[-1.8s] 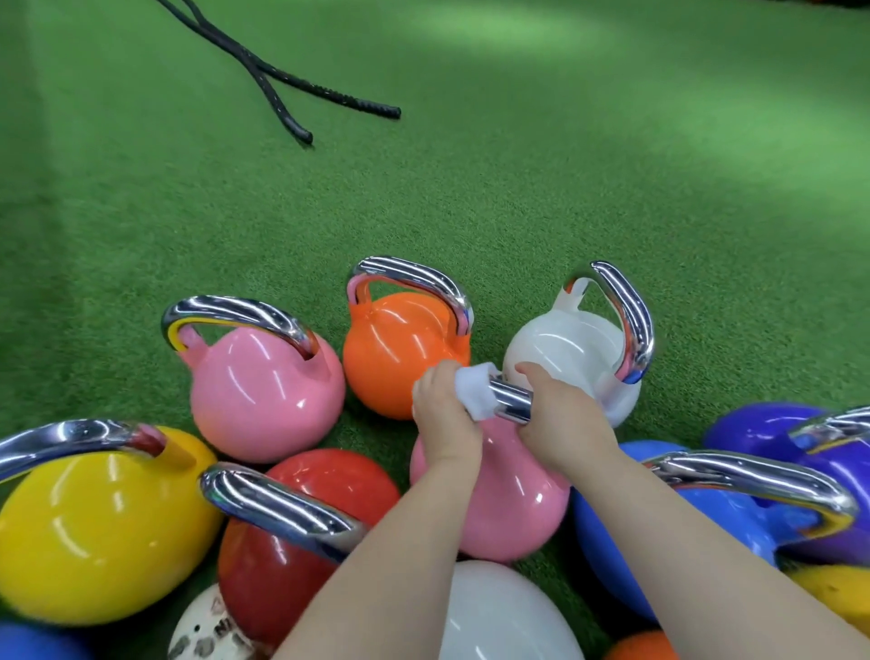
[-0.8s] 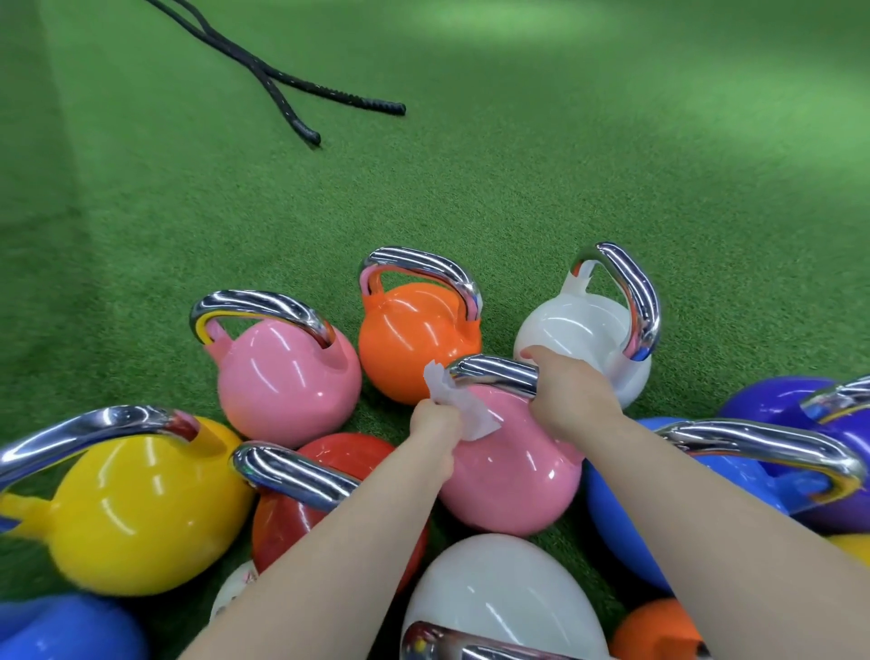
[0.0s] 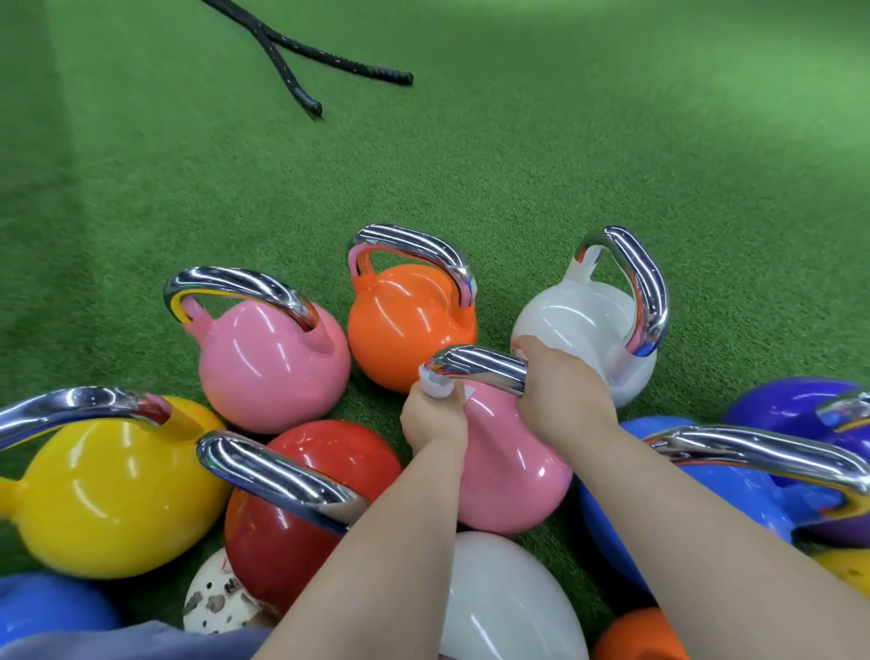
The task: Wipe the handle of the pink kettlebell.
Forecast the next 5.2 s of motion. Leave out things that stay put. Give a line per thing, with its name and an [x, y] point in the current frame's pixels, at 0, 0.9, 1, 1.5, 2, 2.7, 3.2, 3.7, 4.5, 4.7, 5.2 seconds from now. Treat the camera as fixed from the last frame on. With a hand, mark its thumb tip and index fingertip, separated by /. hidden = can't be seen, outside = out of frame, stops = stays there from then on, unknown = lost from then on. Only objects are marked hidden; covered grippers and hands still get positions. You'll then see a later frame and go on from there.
white cleaning wipe: [435, 382] [437, 363] [442, 361] [516, 382] [447, 356] [440, 361] [561, 405] [581, 422] [564, 403] [540, 374] [551, 376]
left hand: [447, 380]/[445, 390] [460, 374]/[465, 362] [459, 375]/[463, 354] [495, 365]/[510, 350] [454, 364]/[453, 357] [451, 369]/[462, 352] [539, 381]/[544, 374] [539, 422]/[564, 408] [564, 371]/[579, 388] [571, 361]/[573, 375] [574, 397]/[590, 394]
right hand: [529, 375]/[511, 331] [527, 376]/[514, 335] [524, 378]/[513, 333] [521, 378]/[519, 332] [527, 384]/[524, 328] [535, 376]/[525, 323] [583, 424]/[569, 390] [615, 420]/[596, 383] [620, 429]/[589, 389] [619, 432]/[590, 381] [566, 410]/[557, 377]

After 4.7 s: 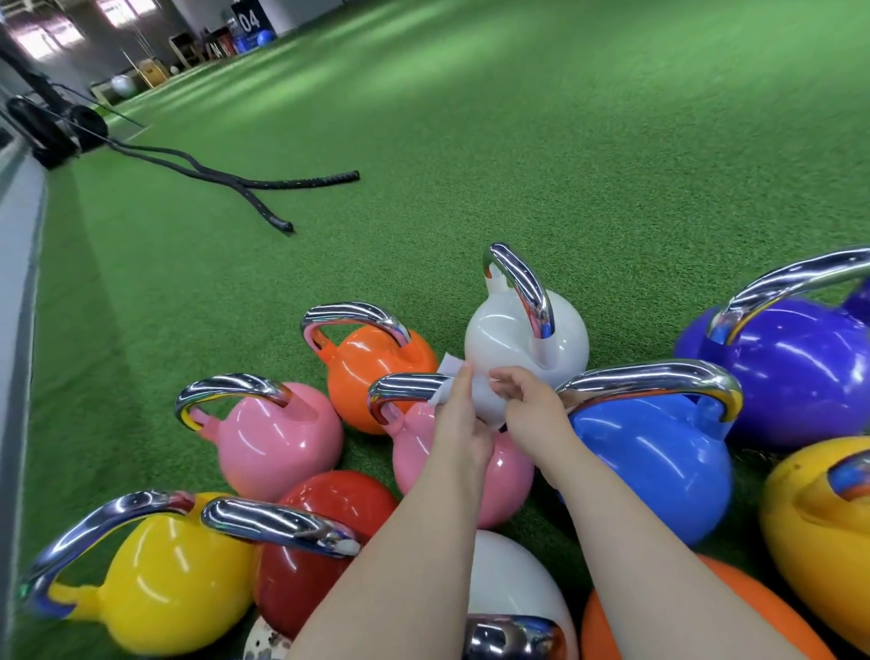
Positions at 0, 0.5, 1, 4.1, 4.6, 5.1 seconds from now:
white cleaning wipe: [451, 381] [442, 380] [420, 384] [516, 436] [507, 424] [503, 438]
left hand: [469, 363]/[482, 373] [454, 390]/[475, 384] [402, 414]/[419, 382] [497, 475]/[496, 457] [501, 481]/[523, 454] [487, 451]/[509, 422]
right hand: [517, 407]/[487, 374] [464, 403]/[458, 379] [444, 389]/[438, 377] [498, 442]/[499, 442] [454, 406]/[503, 419] [521, 451]/[528, 444]

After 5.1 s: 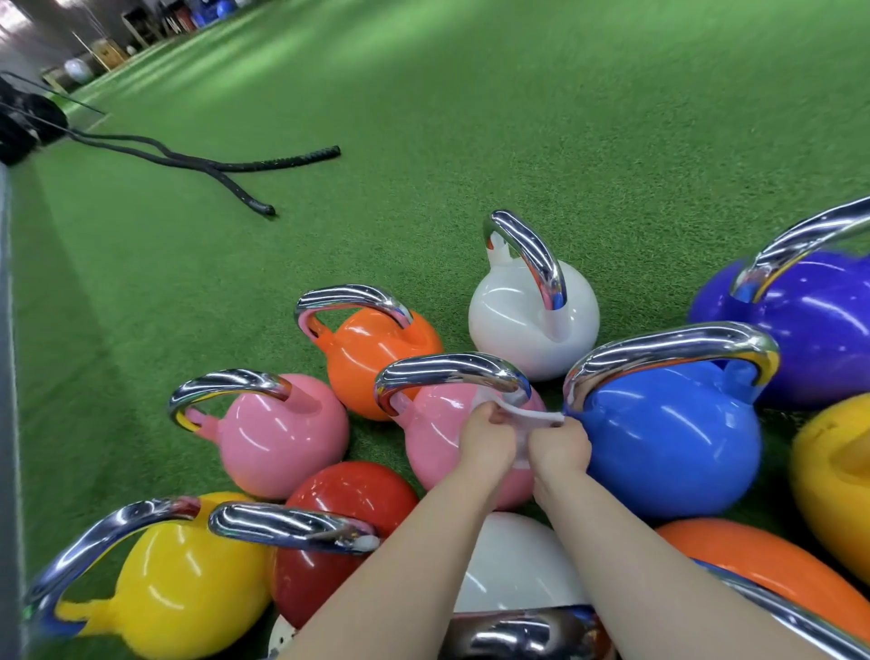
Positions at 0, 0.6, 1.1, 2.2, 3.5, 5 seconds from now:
white cleaning wipe: [519, 416] [517, 420] [521, 405] [520, 380] [471, 362] [427, 361]
left hand: [505, 431]/[525, 400] [508, 408]/[514, 402] [512, 441]/[536, 406] [457, 433]/[462, 394] [450, 426]/[439, 387] [415, 443]/[413, 433]
right hand: [538, 428]/[544, 420] [529, 435]/[531, 428] [522, 421]/[523, 411] [498, 380]/[504, 376] [473, 385]/[466, 380] [388, 382]/[390, 388]

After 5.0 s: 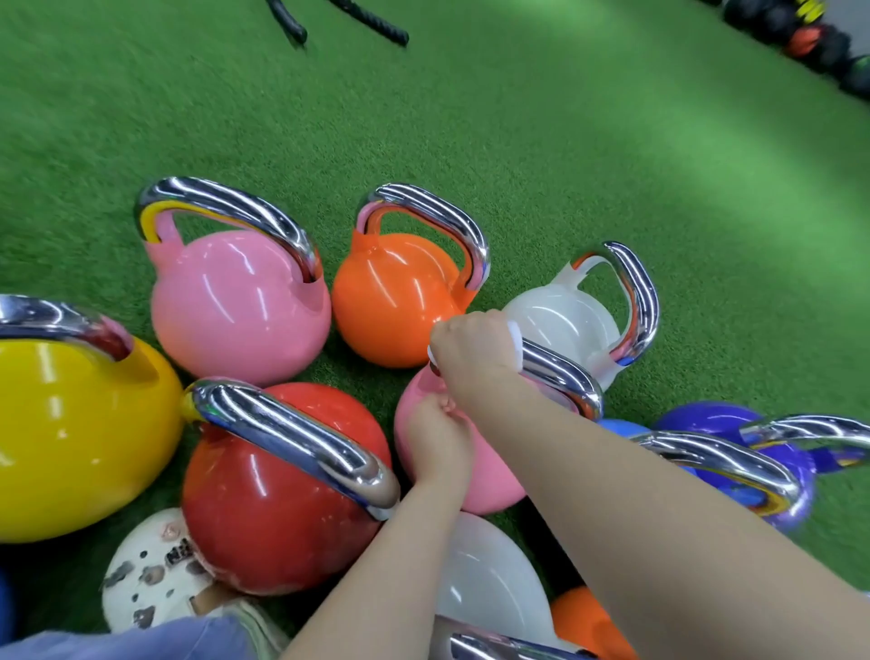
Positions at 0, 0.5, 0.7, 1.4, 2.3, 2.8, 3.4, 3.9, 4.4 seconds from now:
white cleaning wipe: [513, 346] [485, 344] [503, 344] [508, 357] [461, 350] [443, 390] [422, 435] [451, 389] [454, 386]
left hand: [443, 414]/[461, 408] [420, 375]/[435, 346] [445, 351]/[471, 322] [506, 365]/[498, 344] [452, 369]/[451, 352] [401, 347]/[410, 339] [408, 360]/[418, 360] [390, 362]/[421, 367] [389, 358]/[422, 366]
right hand: [457, 340]/[447, 346] [467, 384]/[475, 308] [476, 384]/[491, 286] [523, 362]/[522, 339] [491, 340]/[479, 325] unknown

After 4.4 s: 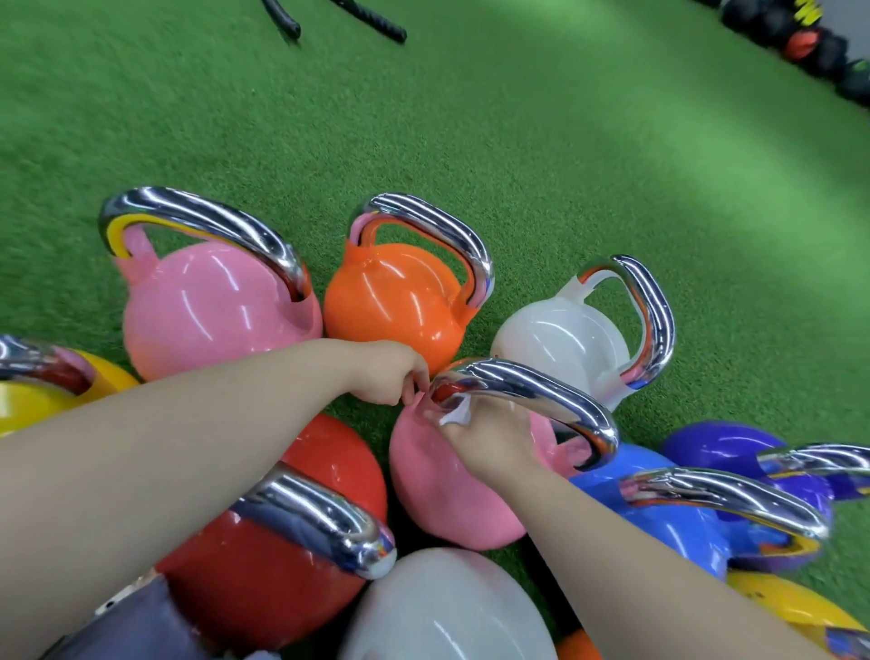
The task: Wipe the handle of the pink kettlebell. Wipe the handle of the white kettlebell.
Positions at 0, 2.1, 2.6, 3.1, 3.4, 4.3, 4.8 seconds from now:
white cleaning wipe: [457, 412] [517, 384] [589, 450] [659, 655] outside outside outside
left hand: [386, 382]/[422, 389] [398, 366]/[410, 370] [418, 337]/[463, 338] [502, 575]/[561, 569] outside/[567, 622] outside outside
right hand: [432, 405]/[444, 425] [499, 402]/[516, 362] [554, 458]/[544, 456] outside/[585, 656] outside outside/[627, 638] [582, 644]/[529, 579]

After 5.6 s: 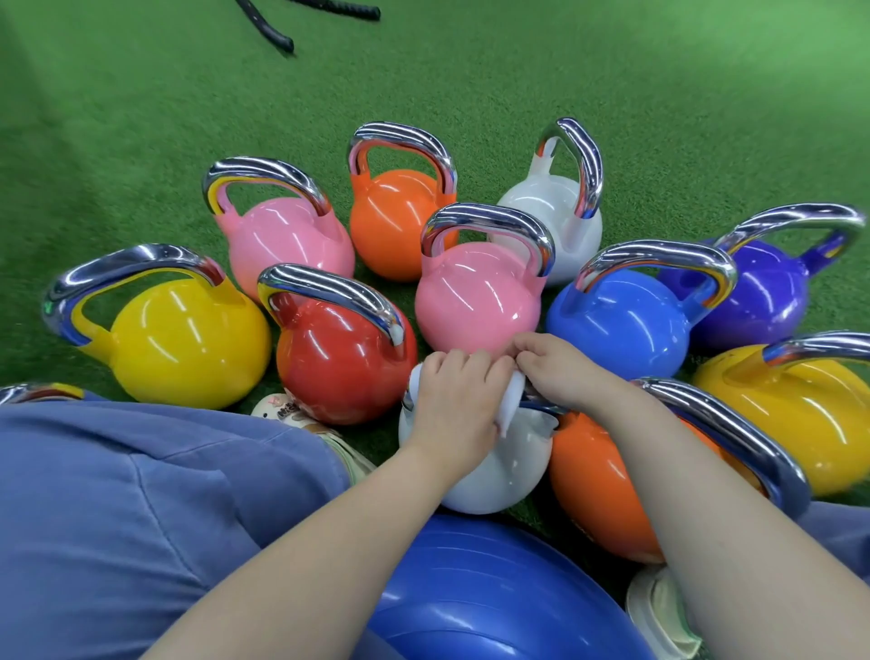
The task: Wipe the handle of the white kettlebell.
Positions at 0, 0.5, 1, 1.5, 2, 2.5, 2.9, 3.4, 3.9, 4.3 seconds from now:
white cleaning wipe: [508, 397] [515, 396] [475, 379] [409, 385] [443, 373] [557, 399] [587, 416] [549, 409] [496, 389] [490, 384]
left hand: [487, 419]/[495, 373] [530, 390]/[522, 362] [449, 380]/[453, 380] [441, 386]/[421, 359] [460, 359]/[447, 372] [530, 378]/[536, 368] [577, 393]/[572, 394] [539, 434]/[535, 432] [487, 430]/[490, 396] [484, 425]/[481, 391]
right hand: [522, 358]/[502, 367] [531, 340]/[502, 334] [508, 351]/[484, 349] [509, 349]/[488, 353] [515, 348]/[492, 349] [537, 333]/[525, 319] [617, 361]/[596, 337] [577, 409]/[568, 361] [498, 402]/[506, 369] [481, 396]/[494, 373]

